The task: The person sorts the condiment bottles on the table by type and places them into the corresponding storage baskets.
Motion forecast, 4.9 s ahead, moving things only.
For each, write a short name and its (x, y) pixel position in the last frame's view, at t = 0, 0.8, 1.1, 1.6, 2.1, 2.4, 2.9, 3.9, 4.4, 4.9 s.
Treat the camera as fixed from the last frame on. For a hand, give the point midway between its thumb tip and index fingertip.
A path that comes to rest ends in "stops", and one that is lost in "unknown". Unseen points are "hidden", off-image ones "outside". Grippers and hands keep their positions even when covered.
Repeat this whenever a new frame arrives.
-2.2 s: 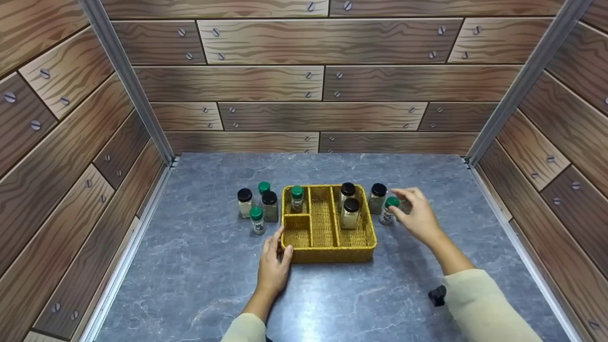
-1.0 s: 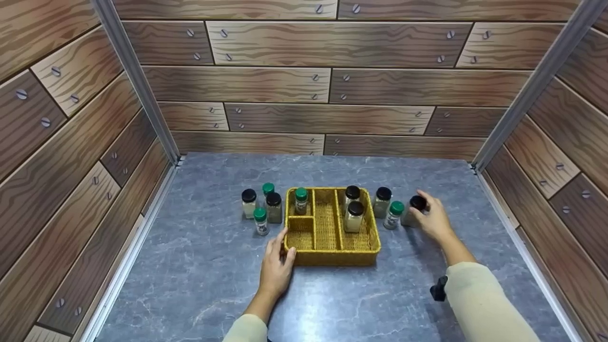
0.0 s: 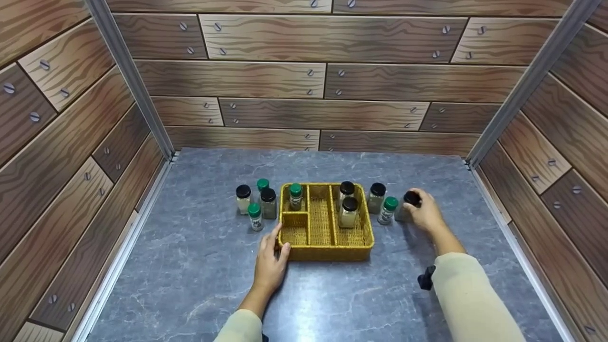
black-capped jar of dark spice: (408, 205) (408, 205) (408, 205) (408, 205) (417, 194) (411, 182) (380, 175) (321, 193) stops
right hand: (413, 201) (413, 201) (413, 201) (413, 201) (421, 189) (415, 177) (384, 168) (324, 190) stops

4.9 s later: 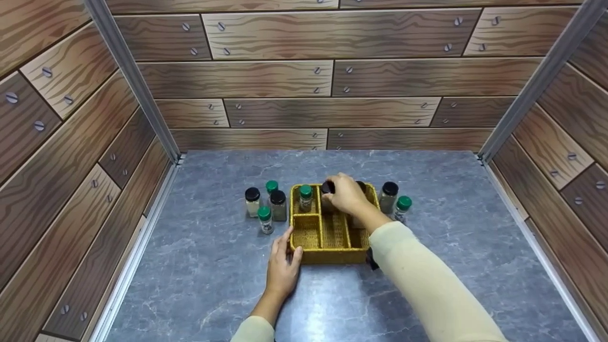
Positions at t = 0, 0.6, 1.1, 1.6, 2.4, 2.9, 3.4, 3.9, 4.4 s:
right hand: (332, 193) (334, 193) (334, 191) (335, 189) (356, 211) (381, 215) (406, 212) (412, 209) (409, 204)

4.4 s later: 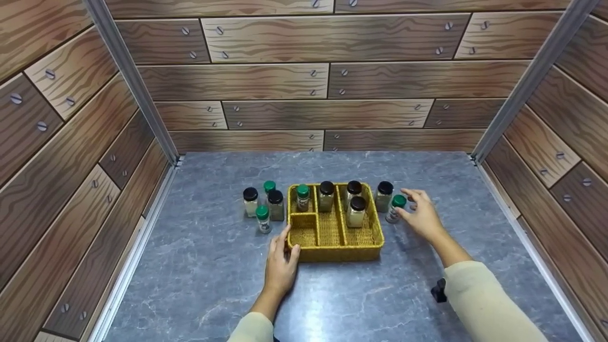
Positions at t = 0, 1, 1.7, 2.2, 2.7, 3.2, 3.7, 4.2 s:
green-capped spice bottle: (396, 208) (396, 209) (399, 207) (400, 204) (380, 202) (352, 207) (329, 203) (314, 198)
right hand: (404, 202) (403, 204) (406, 203) (406, 196) (386, 193) (358, 200) (336, 195) (322, 191)

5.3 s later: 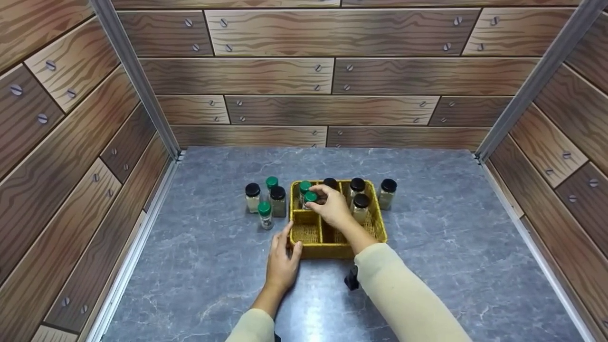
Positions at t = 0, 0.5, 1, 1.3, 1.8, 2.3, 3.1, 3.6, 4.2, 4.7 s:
right hand: (316, 201) (313, 203) (312, 202) (312, 202) (312, 202) (318, 206) (352, 196) (380, 189) (395, 187) (392, 187)

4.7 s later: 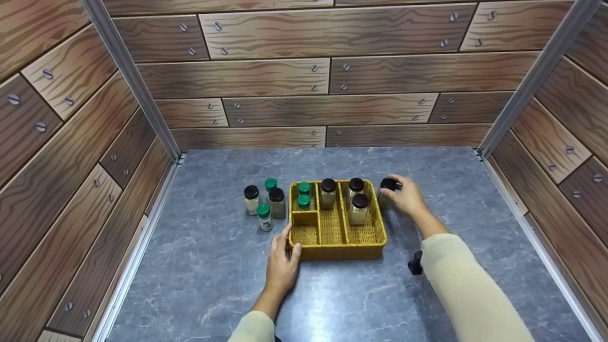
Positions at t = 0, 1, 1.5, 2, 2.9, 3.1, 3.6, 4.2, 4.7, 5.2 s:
black-capped jar of dark spice: (387, 193) (386, 193) (386, 192) (387, 193) (389, 193) (394, 192) (396, 190) (393, 190) (376, 187) (348, 197)
right hand: (391, 186) (392, 188) (392, 188) (392, 188) (395, 186) (398, 186) (399, 184) (397, 181) (383, 180) (354, 192)

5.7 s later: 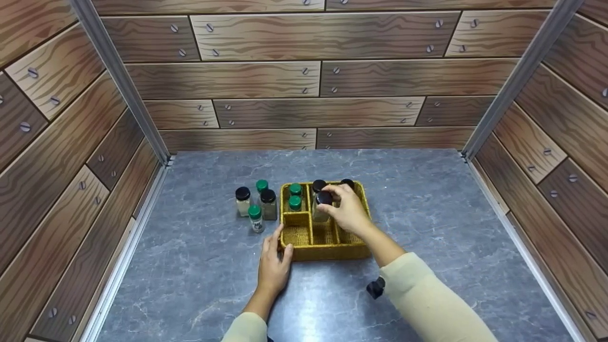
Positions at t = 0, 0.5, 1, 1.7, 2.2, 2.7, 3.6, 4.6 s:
right hand: (328, 203) (326, 205) (326, 205) (327, 204) (330, 205) (357, 204) (370, 231) (371, 231)

